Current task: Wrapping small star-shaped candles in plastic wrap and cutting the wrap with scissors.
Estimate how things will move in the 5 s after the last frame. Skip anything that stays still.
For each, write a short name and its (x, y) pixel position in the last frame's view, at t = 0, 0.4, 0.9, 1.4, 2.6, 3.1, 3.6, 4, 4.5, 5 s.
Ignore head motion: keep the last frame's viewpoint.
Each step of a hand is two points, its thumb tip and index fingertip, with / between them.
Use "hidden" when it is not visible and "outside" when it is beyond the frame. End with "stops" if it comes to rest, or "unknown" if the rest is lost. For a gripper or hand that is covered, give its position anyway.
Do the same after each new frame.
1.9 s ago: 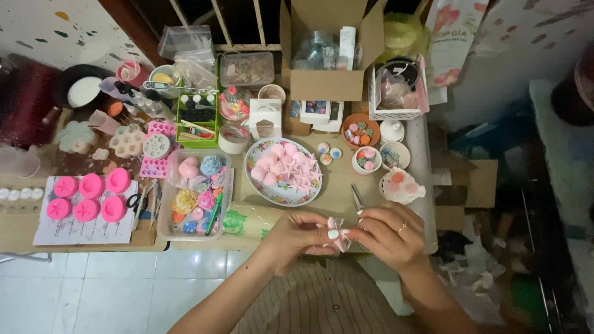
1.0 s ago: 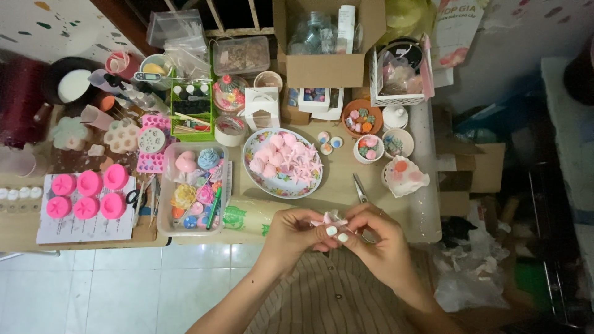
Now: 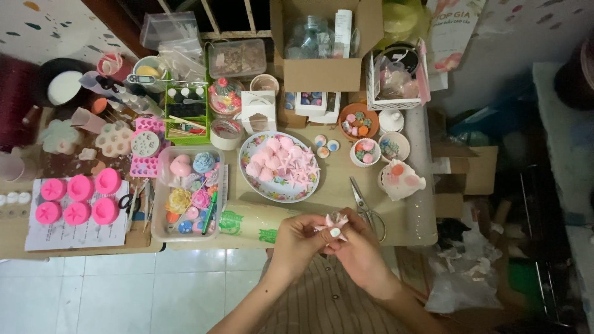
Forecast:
pink star-shaped candle: (334, 228) (340, 255) (329, 255) (330, 249) (331, 246) (321, 226) (323, 238) (332, 237) (329, 239) (325, 237)
left hand: (334, 229)/(337, 226) (333, 255)/(334, 231) (325, 258)/(325, 235) (327, 259)/(326, 246) (330, 252)/(330, 243) (329, 234)/(326, 230) (329, 248)/(327, 236) (330, 250)/(330, 233) (329, 249)/(321, 223) (322, 246)/(326, 232)
right hand: (342, 222)/(338, 221) (325, 268)/(319, 259) (334, 247)/(335, 240) (344, 245)/(341, 245) (341, 250)/(339, 240) (344, 238)/(340, 228) (337, 230)/(338, 223) (341, 215)/(334, 213) (336, 232)/(328, 224) (329, 240)/(314, 237)

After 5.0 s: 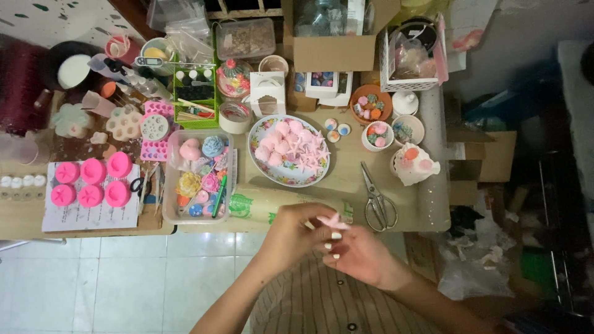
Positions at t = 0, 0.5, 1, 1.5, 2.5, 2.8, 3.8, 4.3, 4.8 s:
pink star-shaped candle: (334, 223) (324, 211) (303, 202) (290, 158) hidden hidden hidden hidden hidden
roll of plastic wrap with green print: (281, 207) (281, 207) (281, 207) (287, 210) (287, 212) (290, 217) (287, 219) (284, 212) (280, 209)
left hand: (331, 232)/(336, 218) (314, 205)/(323, 203) (300, 208)/(302, 200) (287, 162)/(286, 154) (225, 209)/(217, 200) (235, 217)/(227, 199) (239, 189)/(240, 185) (246, 176)/(252, 176) (237, 173)/(246, 172)
right hand: (338, 226)/(322, 223) (339, 210)/(336, 202) (331, 209)/(330, 200) (352, 229)/(352, 219) (347, 217)/(349, 216) (352, 221)/(351, 213) (349, 225)/(348, 227) (344, 221)/(344, 224) (337, 214)/(334, 220)

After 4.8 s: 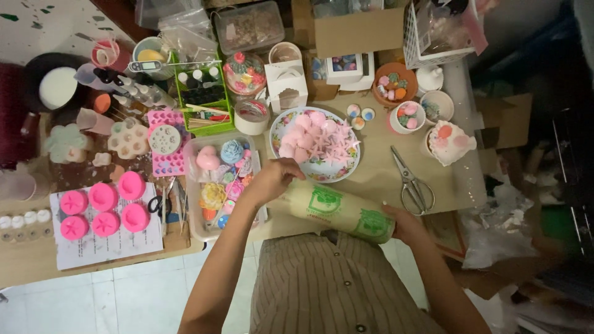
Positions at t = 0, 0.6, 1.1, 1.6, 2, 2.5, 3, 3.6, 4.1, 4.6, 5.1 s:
pink star-shaped candle: hidden hidden hidden (336, 157) (300, 174) (299, 181) (300, 185) (299, 186) (303, 185) (303, 187) (305, 182)
roll of plastic wrap with green print: (338, 210) (344, 206) (335, 208) (330, 206) (326, 207) (322, 206) (325, 205) (326, 207) (333, 210) stops
left hand: (291, 180)/(301, 177) (288, 191)/(301, 185) (289, 175)/(302, 174) (284, 176)/(300, 171) (288, 176)/(305, 175) (284, 170)/(303, 172) (284, 167)/(301, 166) (292, 187)/(303, 178) (301, 194)/(303, 179) (305, 197)/(304, 184) (299, 183)/(300, 180)
right hand: (385, 204)/(380, 210) (349, 154)/(341, 141) (349, 155)/(339, 145) (339, 161)/(336, 153) (306, 174)/(301, 171) (312, 176)/(302, 175) (308, 189)/(299, 182) (304, 193)/(298, 182) (309, 187)/(305, 181) (306, 189)/(306, 180) (416, 199)/(429, 191)

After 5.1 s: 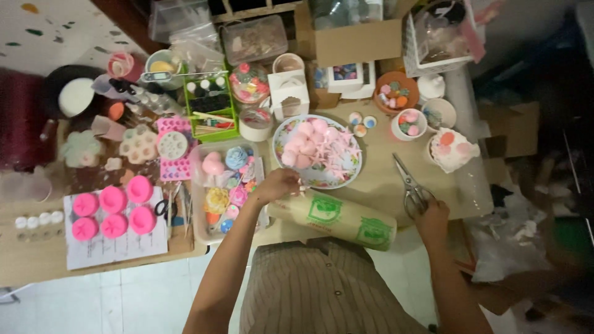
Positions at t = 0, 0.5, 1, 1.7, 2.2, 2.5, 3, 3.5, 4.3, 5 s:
pink star-shaped candle: (303, 188) (300, 191) (298, 187) (297, 184) (300, 183) (302, 182) (301, 159) (321, 196) (327, 222) (328, 230)
metal scissors: (411, 185) (417, 206) (345, 224) (360, 212) (330, 208) (320, 211) (386, 191) (406, 191) (388, 207) (388, 207)
left hand: (297, 189)/(299, 186) (302, 188)/(300, 191) (302, 182)/(297, 183) (301, 179)/(300, 181) (303, 179)/(300, 182) (305, 177)/(303, 180) (298, 151)/(299, 151) (314, 189)/(319, 191) (327, 219)/(332, 216) (323, 235)/(315, 213)
right hand: (414, 208)/(426, 201) (415, 229)/(423, 228) (368, 215)/(340, 255) (357, 221)/(363, 232) (346, 223)/(350, 205) (331, 224)/(337, 202) (384, 210)/(396, 197) (404, 207)/(420, 201) (356, 216)/(358, 210) (337, 217)/(339, 212)

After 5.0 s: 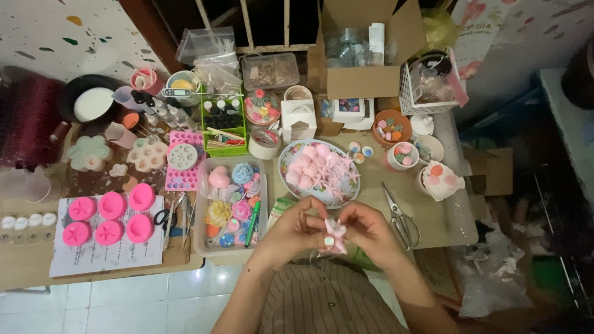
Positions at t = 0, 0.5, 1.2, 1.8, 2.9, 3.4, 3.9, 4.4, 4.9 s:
pink star-shaped candle: (335, 238) (336, 252) (331, 242) (338, 246) (322, 199) (325, 196) (331, 207) (330, 215) (328, 221)
left hand: (332, 239)/(325, 219) (331, 253)/(333, 228) (334, 250)/(331, 241) (334, 257)/(335, 241) (319, 206)/(319, 193) (320, 200)/(318, 188) (324, 208)/(327, 197) (324, 219)/(327, 210) (321, 221)/(321, 210)
right hand: (343, 227)/(344, 222) (339, 231)/(341, 218) (348, 233)/(352, 229) (350, 233)/(351, 231) (356, 210)/(343, 210) (335, 226)/(336, 221) (344, 219)/(349, 214) (344, 215)/(351, 211) (352, 213)/(354, 200)

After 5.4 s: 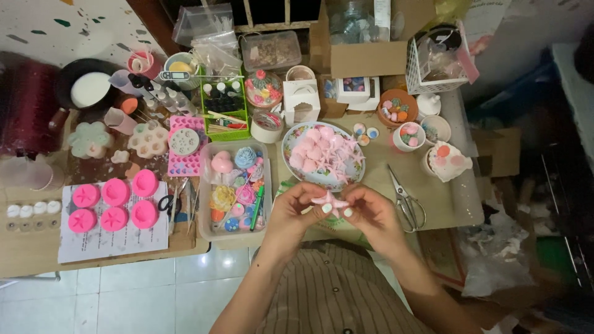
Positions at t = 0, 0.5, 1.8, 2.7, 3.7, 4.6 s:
pink star-shaped candle: (329, 202) (332, 210) (333, 207) (325, 167) hidden hidden
roll of plastic wrap with green print: (334, 222) (334, 222) (334, 222) (334, 222) (337, 218) (325, 210)
left hand: (328, 207)/(326, 195) (325, 209)/(328, 201) (325, 207)/(328, 198) (265, 219)/(268, 215) (281, 195)/(273, 182) (281, 204)/(276, 191)
right hand: (344, 212)/(347, 207) (341, 213)/(345, 207) (341, 211)/(339, 204) (328, 171)/(328, 166) (393, 243)/(390, 235) (343, 216)/(341, 210)

